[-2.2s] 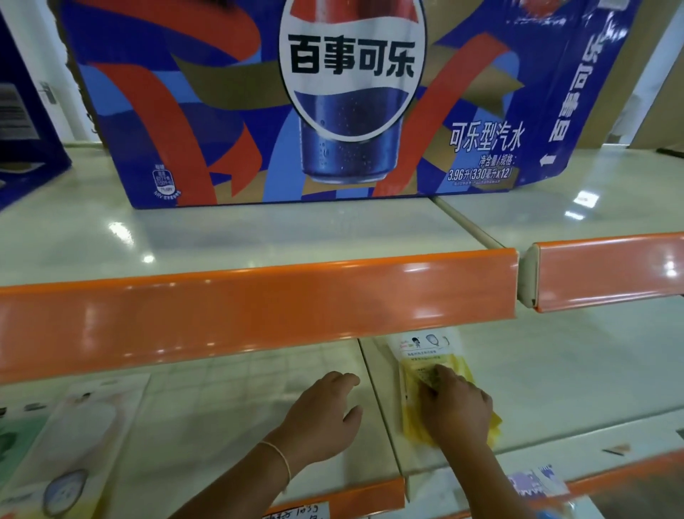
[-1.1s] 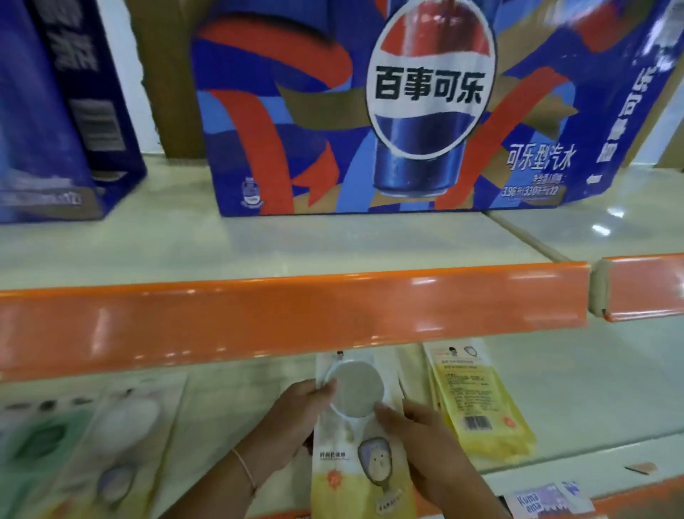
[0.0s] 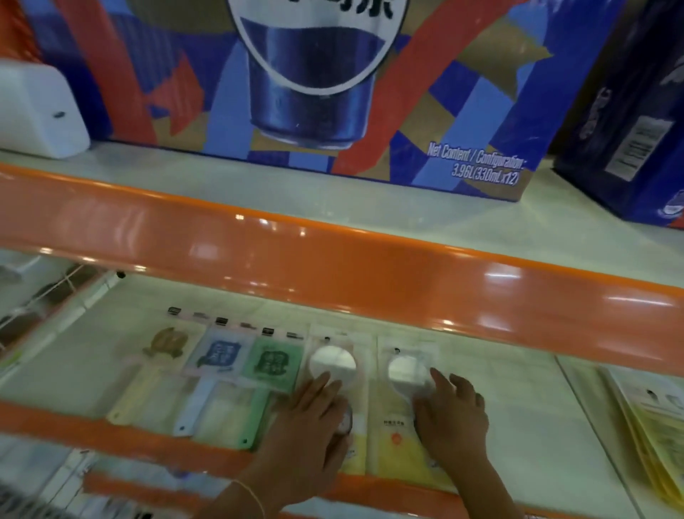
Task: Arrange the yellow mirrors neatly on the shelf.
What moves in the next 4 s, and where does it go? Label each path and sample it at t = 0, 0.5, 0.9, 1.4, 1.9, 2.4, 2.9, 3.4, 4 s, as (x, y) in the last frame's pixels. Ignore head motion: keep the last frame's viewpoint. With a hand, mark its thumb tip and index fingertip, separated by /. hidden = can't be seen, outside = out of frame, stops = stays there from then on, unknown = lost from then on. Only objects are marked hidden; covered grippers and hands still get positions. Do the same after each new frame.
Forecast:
oval orange hand mirror in yellow packet: (657, 428) (657, 428) (657, 428) (657, 428) (657, 428) (657, 428) (657, 428) (656, 431) (679, 443)
left hand: (349, 442)/(347, 413) (348, 442)/(344, 415) (348, 443)/(344, 415) (349, 442)/(343, 415) (348, 441)/(343, 415) (400, 416)/(383, 413) (587, 444)/(571, 422) (653, 450)/(631, 425) (642, 426)/(649, 432)
right hand: (417, 397)/(432, 372) (380, 416)/(399, 382) (378, 417)/(395, 381) (377, 414)/(396, 381) (390, 414)/(394, 383) (451, 419)/(443, 409) (657, 472)/(644, 456) (673, 464)/(682, 450) outside

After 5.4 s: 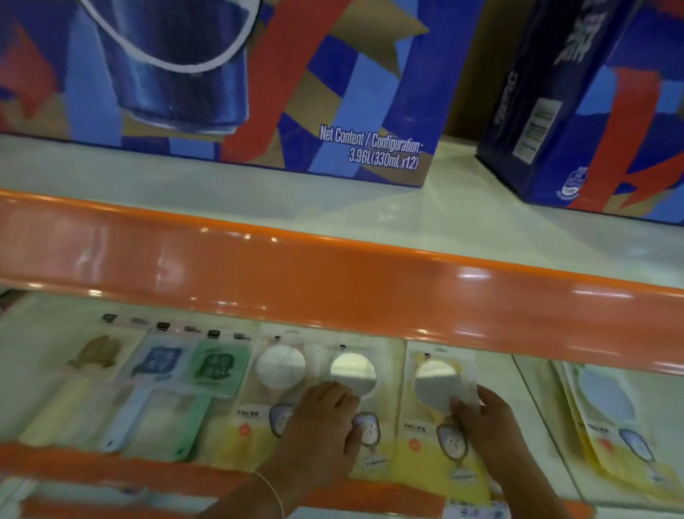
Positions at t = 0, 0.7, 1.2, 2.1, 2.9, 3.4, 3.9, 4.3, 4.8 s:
oval orange hand mirror in yellow packet: (439, 423) (424, 405) (426, 402) (420, 406) (410, 403) stops
oval green hand mirror in yellow packet: (620, 426) (620, 426) (620, 426) (620, 426) (616, 423) (628, 434) (558, 467) (506, 474) (447, 449)
left hand: (359, 422)/(357, 412) (401, 454)/(391, 427) (404, 451)/(398, 406) (406, 450)/(390, 413) (568, 449)/(550, 412) (593, 457)/(573, 426) (526, 415)/(528, 429) (468, 432)/(465, 464) (407, 421)/(401, 433)
right hand: (457, 403)/(456, 395) (416, 406)/(423, 375) (414, 413)/(424, 379) (427, 429)/(420, 412) (606, 432)/(644, 419) (648, 451)/(680, 436) (600, 488)/(612, 458) (515, 476)/(519, 461) (452, 444)/(454, 447)

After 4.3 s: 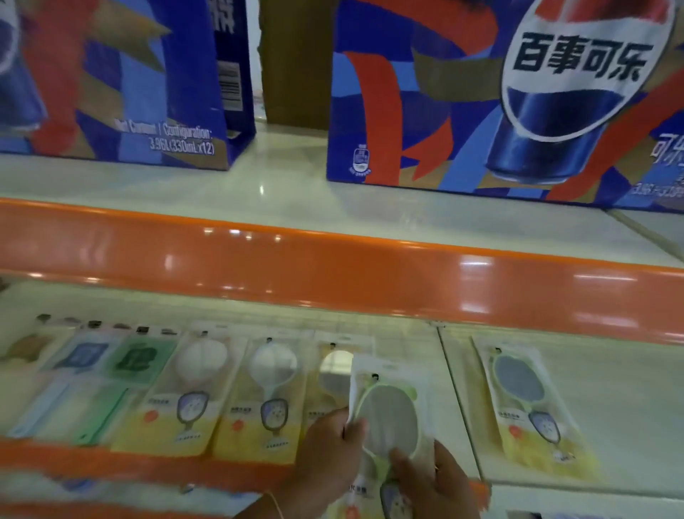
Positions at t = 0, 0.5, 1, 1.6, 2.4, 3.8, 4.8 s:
oval green hand mirror in yellow packet: (387, 449) (331, 427) (406, 435) (411, 400) (413, 401) (418, 403) (418, 403)
oval green hand mirror in yellow packet: (530, 407) (530, 407) (530, 407) (530, 407) (530, 407) (522, 400) (513, 402)
left hand: (360, 411)/(349, 441) (288, 399)/(287, 412) (331, 424)/(331, 409) (355, 439)/(351, 409) (357, 442)/(354, 405) (497, 383)/(485, 358) (469, 392)/(467, 388)
right hand: (387, 448)/(395, 435) (335, 422)/(338, 424) (409, 424)/(413, 435) (405, 402)/(422, 373) (390, 419)/(397, 389) (518, 401)/(545, 393) (526, 408)/(530, 386)

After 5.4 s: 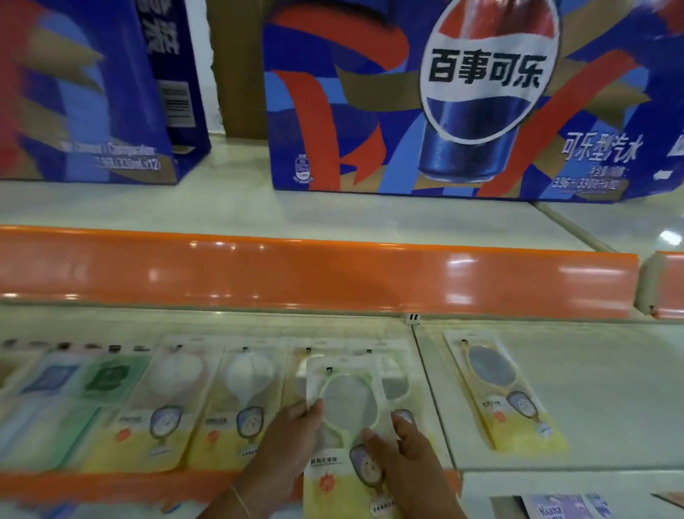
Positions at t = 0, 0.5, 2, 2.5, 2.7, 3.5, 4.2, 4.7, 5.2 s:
oval green hand mirror in yellow packet: (351, 439) (260, 457) (393, 402) (389, 400) stops
oval orange hand mirror in yellow packet: (504, 391) (504, 391) (504, 391) (504, 391) (504, 391) (504, 391) (504, 391) (503, 397) (560, 399)
left hand: (320, 392)/(326, 419) (234, 424)/(222, 460) (357, 446)/(350, 415) (360, 444)/(352, 408) (359, 444)/(350, 413) (359, 445)/(347, 420) (377, 407)/(373, 386) (474, 394)/(463, 373) (489, 389)/(487, 385)
right hand: (364, 431)/(365, 421) (272, 448)/(278, 434) (390, 425)/(403, 399) (379, 417)/(396, 397) (380, 416)/(397, 395) (378, 423)/(396, 399) (450, 394)/(456, 386) (482, 400)/(528, 372) (564, 391)/(561, 385)

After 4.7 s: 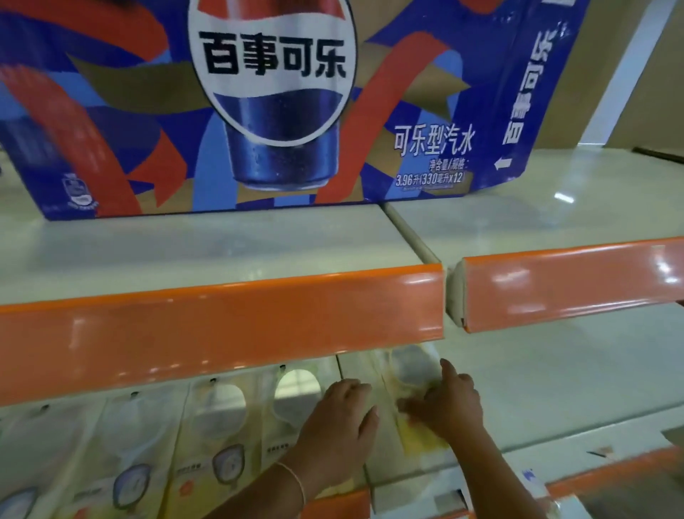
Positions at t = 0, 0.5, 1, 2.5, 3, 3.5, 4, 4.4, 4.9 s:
oval orange hand mirror in yellow packet: (419, 394) (467, 389) (356, 455) (182, 490) (205, 444) stops
left hand: (378, 403)/(372, 380) (396, 393)/(396, 388) (321, 397)/(329, 426) (161, 454)/(168, 453) (188, 426)/(180, 429) (180, 434)/(169, 404) (172, 509)/(181, 468) (167, 514)/(183, 479) (167, 518)/(180, 481)
right hand: (397, 402)/(441, 364) (468, 380)/(466, 374) (364, 429)/(358, 433) (191, 471)/(222, 431) (219, 431)/(241, 407) (225, 428)/(243, 405) (222, 480)/(231, 461) (218, 484)/(226, 458) (213, 487)/(224, 461)

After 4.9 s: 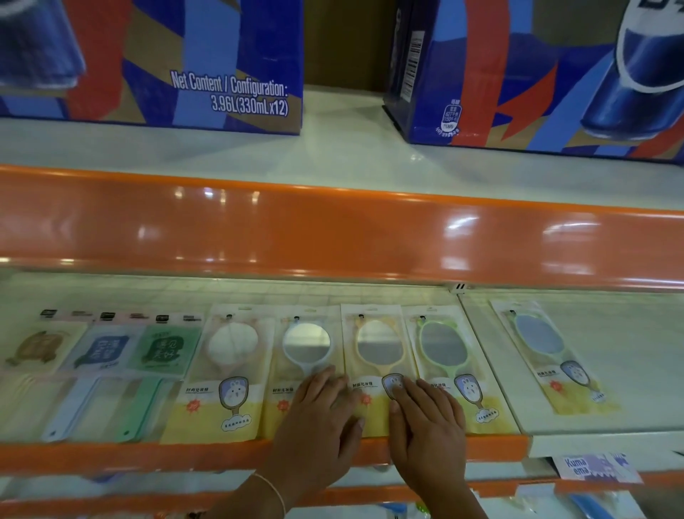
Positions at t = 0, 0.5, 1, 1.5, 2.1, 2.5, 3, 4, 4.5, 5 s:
left hand: (360, 422)/(359, 396) (284, 387)/(287, 361) (271, 393)/(275, 363) (270, 390)/(273, 363) (272, 391)/(267, 361) (250, 374)/(247, 346) (98, 330)/(53, 331) (100, 333)/(51, 323) (93, 334)/(46, 323) (235, 353)/(218, 325)
right hand: (397, 405)/(394, 387) (348, 394)/(350, 374) (307, 408)/(309, 393) (297, 411)/(298, 395) (290, 418)/(302, 393) (289, 420)/(300, 397) (283, 416)/(300, 399) (144, 413)/(164, 367) (151, 408)/(166, 366) (266, 386)/(275, 366)

